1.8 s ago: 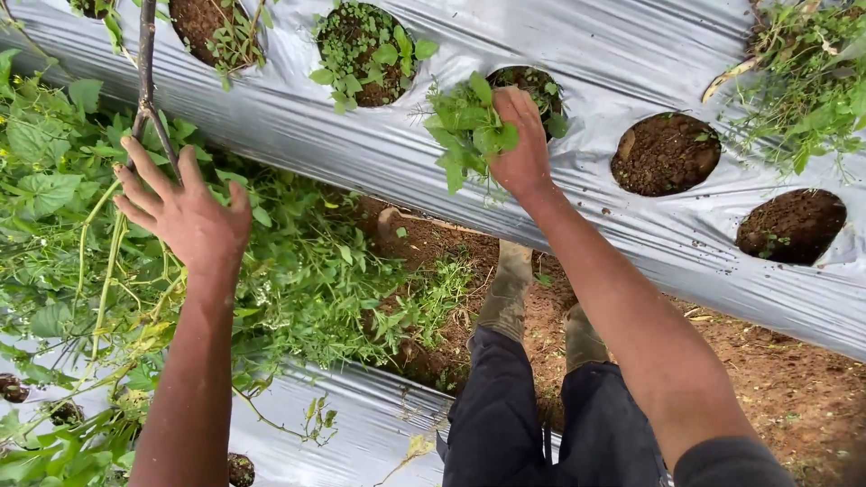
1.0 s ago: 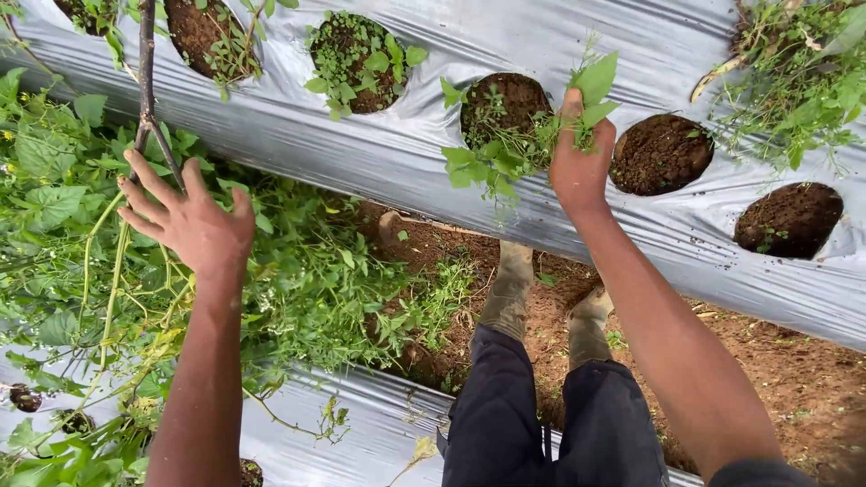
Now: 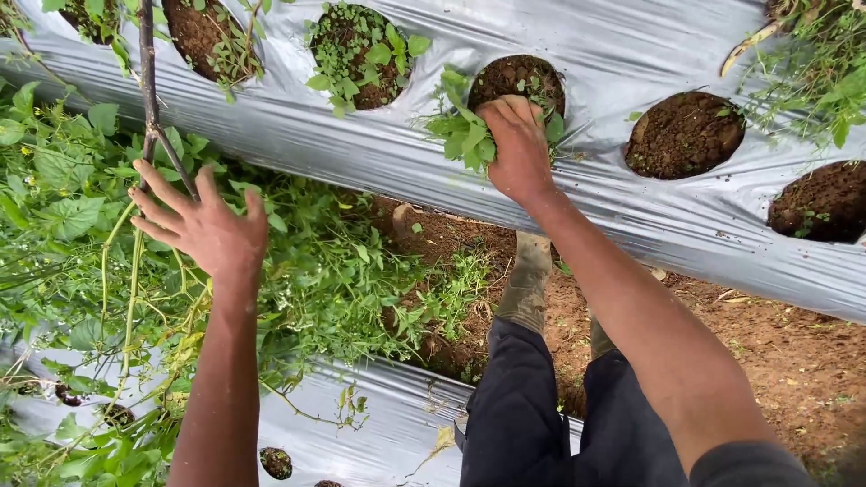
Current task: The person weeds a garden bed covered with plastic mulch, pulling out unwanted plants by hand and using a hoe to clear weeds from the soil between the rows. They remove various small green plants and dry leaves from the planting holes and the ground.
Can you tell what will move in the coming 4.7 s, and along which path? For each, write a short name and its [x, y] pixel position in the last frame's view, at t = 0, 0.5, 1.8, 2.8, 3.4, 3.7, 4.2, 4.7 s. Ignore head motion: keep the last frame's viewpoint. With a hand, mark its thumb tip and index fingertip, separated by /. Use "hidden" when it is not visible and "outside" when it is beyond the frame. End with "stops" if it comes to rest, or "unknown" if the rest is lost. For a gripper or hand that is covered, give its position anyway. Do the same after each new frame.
forked dry plant stalk: [152, 126] [153, 125] [157, 131] [163, 129] [163, 128] [147, 131] [124, 86] [124, 86]
bunch of broad-leaved weeds: [474, 129] [537, 83] [670, 45] [643, 44] stops
small green leaf sprig: hidden hidden [465, 76] [551, 112] hidden hidden hidden hidden
left hand: [245, 192]/[209, 174] [248, 193]/[214, 171] [252, 193]/[219, 175] [261, 189]/[229, 173] [264, 190]/[226, 176] [227, 175]/[182, 159] [409, 16]/outside outside
right hand: [485, 146]/[478, 119] [532, 110]/[549, 107] [653, 95]/[717, 21] [554, 124]/[555, 116] [783, 80]/[819, 39] outside outside outside

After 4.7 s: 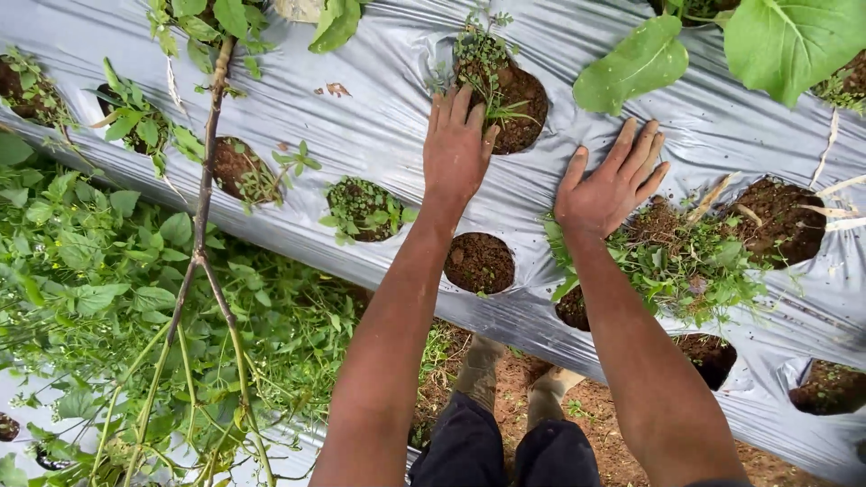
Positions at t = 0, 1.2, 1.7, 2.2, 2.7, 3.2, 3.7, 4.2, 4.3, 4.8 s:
pile of weeds with soil-covered roots: [677, 260] [677, 260] [677, 260] [677, 260] [677, 260] [677, 260] [677, 260] [677, 260] [677, 260] [653, 252]
grassy weed clump: [483, 74] [590, 74] [471, 60] [432, 83] [441, 86] [496, 156] [500, 301] [714, 259] hidden hidden
left hand: [496, 122]/[480, 106] [572, 77]/[558, 99] [497, 56]/[458, 40] [456, 98]/[460, 66] [481, 86]/[480, 76] [501, 162]/[502, 153] [509, 302]/[496, 298] [710, 298]/[732, 299] [692, 292]/[737, 284] [723, 343]/[754, 302]
right hand: [587, 145]/[635, 117] [584, 143]/[633, 115] [584, 143]/[632, 114] [584, 144]/[633, 115] [586, 142]/[636, 113] [580, 151]/[634, 119] [591, 139]/[637, 116] [823, 406]/[826, 391] [781, 430]/[784, 416] [807, 413]/[833, 404]

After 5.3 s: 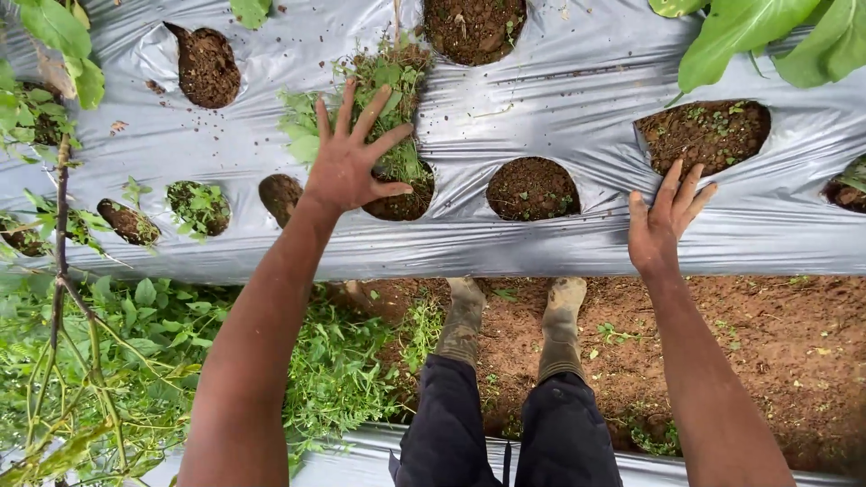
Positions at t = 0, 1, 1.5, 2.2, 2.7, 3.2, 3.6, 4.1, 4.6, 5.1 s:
forked dry plant stalk: [61, 277] [61, 277] [61, 277] [61, 277] [61, 277] [61, 277] [61, 277] [61, 277] [61, 277] [39, 310]
bunch of broad-leaved weeds: [304, 129] [325, 141] hidden hidden hidden hidden hidden hidden hidden hidden
pile of weeds with soil-covered roots: [372, 111] [385, 71] [409, 98] [436, 223] [445, 326] [435, 342] stops
left hand: [416, 190]/[414, 126] [402, 115]/[368, 50] [413, 145]/[367, 120] [408, 307]/[376, 300] [416, 396]/[378, 393] [470, 442]/[464, 435] outside outside [172, 459]/[160, 419] [124, 451]/[118, 447]
right hand: [637, 193]/[679, 161] [623, 196]/[677, 161] [622, 201]/[677, 160] [609, 372]/[608, 343] [700, 395]/[697, 374] [674, 467]/[673, 429] outside outside/[525, 467] [482, 368]/[492, 352] [418, 353]/[432, 334]

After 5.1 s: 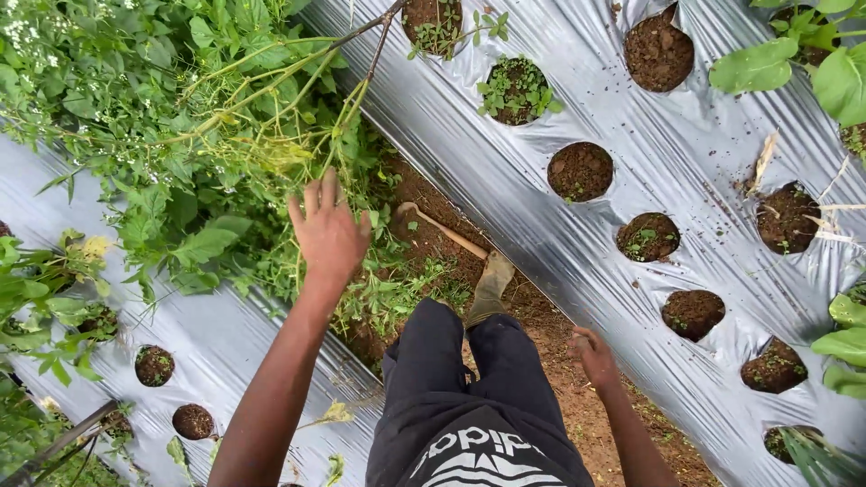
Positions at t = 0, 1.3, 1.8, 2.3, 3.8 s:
forked dry plant stalk: [386, 22] hidden outside hidden outside
right hand: [577, 336]/[576, 328] [513, 248]/[508, 244] [592, 27]/[614, 11] outside outside

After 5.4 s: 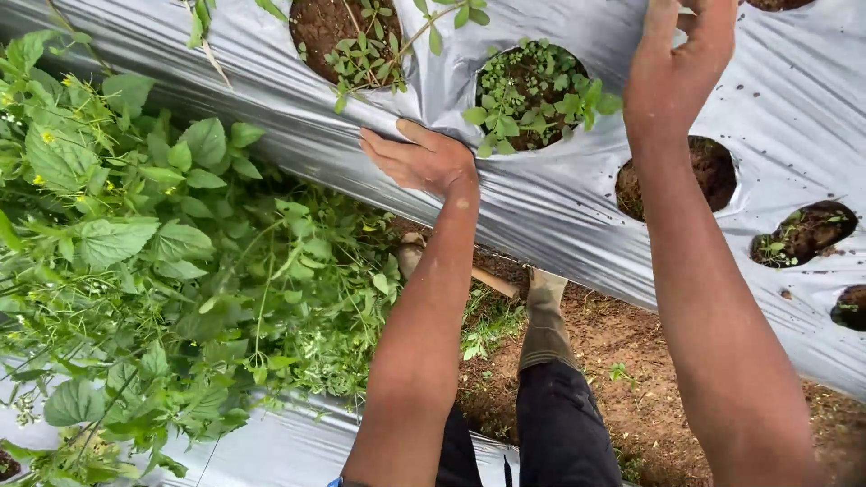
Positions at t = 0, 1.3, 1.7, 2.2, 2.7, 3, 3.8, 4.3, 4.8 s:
left hand: [398, 124]/[361, 133] [412, 128]/[365, 129] [507, 130]/[487, 68] [463, 131]/[482, 102] [475, 108]/[503, 73] [461, 92]/[523, 55] [481, 92]/[467, 57] [515, 79]/[520, 45] [489, 90]/[505, 56]

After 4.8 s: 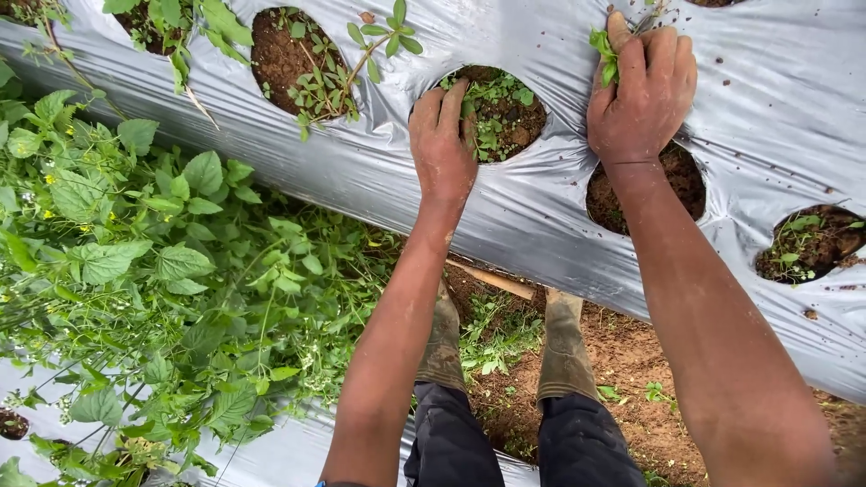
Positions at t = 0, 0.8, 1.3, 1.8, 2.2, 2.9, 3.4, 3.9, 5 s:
leafy weed with a dry stem: [606, 51] [608, 53] [605, 53] [611, 52] [606, 56] [609, 53] [609, 58] [630, 44] [522, 409]
bunch of tiny weed seedlings: [492, 108] [498, 131] [507, 127] [492, 145] [486, 153] [489, 134] [519, 144] [443, 149] [438, 434]
left hand: [455, 114]/[462, 81] [495, 141]/[493, 119] [502, 102]/[505, 71] [484, 127]/[497, 118] [502, 146]/[496, 103] [489, 120]/[485, 87] [500, 139]/[511, 93] [474, 133]/[465, 125] [448, 435]/[450, 433]
right hand: [623, 59]/[617, 18] [618, 50]/[618, 28] [619, 59]/[617, 21] [623, 56]/[620, 19] [617, 58]/[616, 29] [619, 48]/[619, 28] [619, 55]/[618, 29] [635, 50]/[630, 37] [531, 422]/[528, 404]

